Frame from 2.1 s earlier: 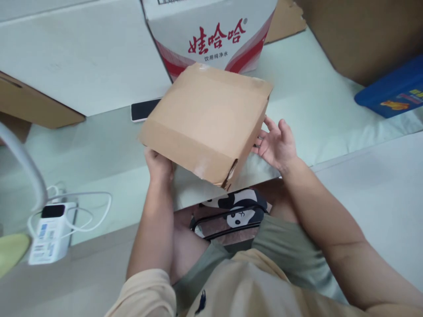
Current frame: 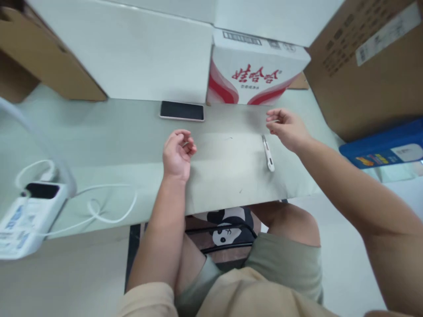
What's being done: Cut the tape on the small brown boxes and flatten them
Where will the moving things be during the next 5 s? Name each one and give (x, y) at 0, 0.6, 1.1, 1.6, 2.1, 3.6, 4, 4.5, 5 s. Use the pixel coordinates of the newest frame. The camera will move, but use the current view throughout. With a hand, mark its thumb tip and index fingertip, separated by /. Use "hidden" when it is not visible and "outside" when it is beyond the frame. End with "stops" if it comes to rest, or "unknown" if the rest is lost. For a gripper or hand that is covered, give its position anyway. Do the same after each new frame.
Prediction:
small brown cardboard box: (69, 69) (31, 58) (20, 85) (207, 165) (235, 147) (244, 153) (244, 153) (224, 134) (233, 135)
left hand: (183, 132)/(185, 135) (92, 145)/(98, 148) (30, 169)/(43, 168) (148, 147)/(133, 148) (182, 137)/(194, 140) (220, 159)/(222, 139) (223, 161)/(223, 145) (177, 149)/(182, 135) (211, 154)/(209, 167)
right hand: (266, 127)/(267, 117) (62, 79)/(31, 65) (64, 99)/(53, 107) (219, 166)/(215, 155) (274, 167)/(260, 159) (289, 166)/(283, 144) (287, 168)/(274, 153) (272, 163)/(266, 142) (275, 177)/(269, 146)

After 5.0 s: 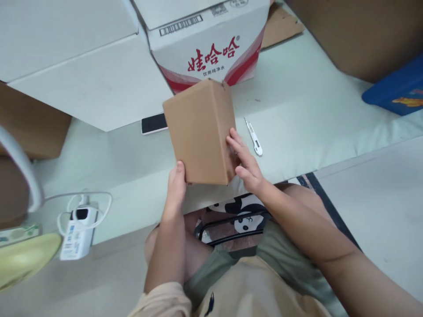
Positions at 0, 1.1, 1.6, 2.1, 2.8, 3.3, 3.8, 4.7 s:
small brown cardboard box: (200, 132) (200, 142) stops
white utility knife: (254, 138) (254, 138) (248, 135) (262, 123) (232, 188) (232, 193) (239, 199) hidden
left hand: (179, 160)/(190, 169) (193, 176)/(199, 154) (192, 175)/(196, 155) (193, 175)/(198, 155) (199, 176)/(201, 155) (198, 175)/(203, 155) (196, 177)/(200, 155) (193, 176)/(197, 156)
right hand: (236, 170)/(225, 137) (255, 137)/(249, 135) (253, 148)/(255, 131) (253, 134)/(249, 118) (223, 182)/(215, 187) (224, 187)/(217, 195) (229, 197)/(223, 203) unknown

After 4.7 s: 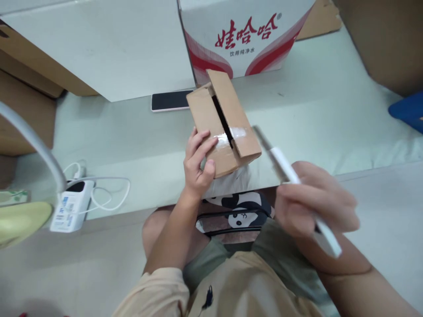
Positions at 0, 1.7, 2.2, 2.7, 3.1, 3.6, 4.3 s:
small brown cardboard box: (222, 125) (228, 126) (211, 146) (201, 128) (210, 139) (352, 102) (317, 13)
left hand: (212, 161)/(217, 140) (183, 148)/(182, 142) unknown

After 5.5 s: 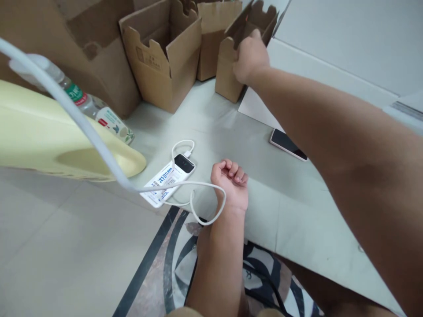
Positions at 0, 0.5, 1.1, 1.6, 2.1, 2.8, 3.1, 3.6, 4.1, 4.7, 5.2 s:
small brown cardboard box: (243, 53) (266, 134) (396, 233) (405, 236) (385, 233) (382, 185) (400, 203) outside (404, 217) stops
white utility knife: (416, 239) (416, 239) (416, 239) (416, 239) (416, 239) (416, 239) (416, 239) (416, 239) (385, 235) outside outside
left hand: (226, 163)/(226, 170) (224, 164)/(217, 158) (383, 208)/(339, 194) (379, 208)/(365, 171) (348, 191)/(343, 182) (317, 170)/(319, 183) (324, 189)/(319, 203) (353, 209)/(341, 188) (378, 225)/(400, 216) (380, 231)/(392, 217) (391, 239)/(384, 217)
right hand: (226, 68)/(232, 61) (331, 160)/(321, 162) (410, 273)/outside outside outside (406, 274)/(412, 238) outside outside/(415, 249) (377, 235)/(367, 225) unknown

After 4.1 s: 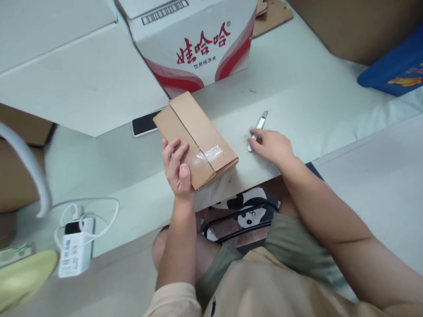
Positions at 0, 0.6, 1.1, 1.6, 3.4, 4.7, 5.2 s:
small brown cardboard box: (196, 141) (197, 140) (200, 138) (195, 137) (181, 154) outside (259, 13)
white utility knife: (258, 131) (251, 152) (240, 191) (276, 135) (254, 144) stops
left hand: (183, 166)/(188, 146) (189, 168)/(191, 148) (194, 169)/(196, 148) (183, 173)/(185, 150) (134, 160)/(145, 161) (127, 163)/(147, 165) (107, 183)/(120, 185)

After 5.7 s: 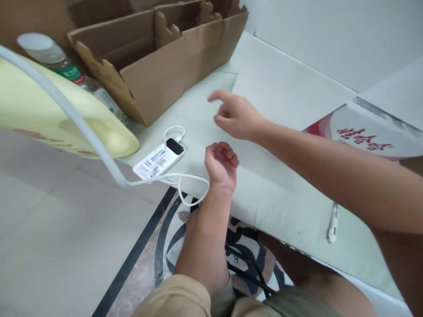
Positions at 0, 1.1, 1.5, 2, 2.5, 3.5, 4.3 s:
small brown cardboard box: (225, 33) (311, 203) (284, 199) (287, 212) (285, 167) (309, 175) (277, 177)
white utility knife: (333, 224) (333, 224) (333, 224) (333, 224) (333, 224) hidden (334, 214)
left hand: (216, 144)/(225, 150) (258, 143)/(264, 146) (317, 173)/(303, 174) (313, 176)/(314, 175) unknown
right hand: (220, 119)/(206, 105) (347, 222)/(373, 217) (352, 215)/(357, 209) (396, 263)/(359, 229) (370, 227)/(364, 213) (388, 231)/(373, 215) (336, 212)/(337, 203)

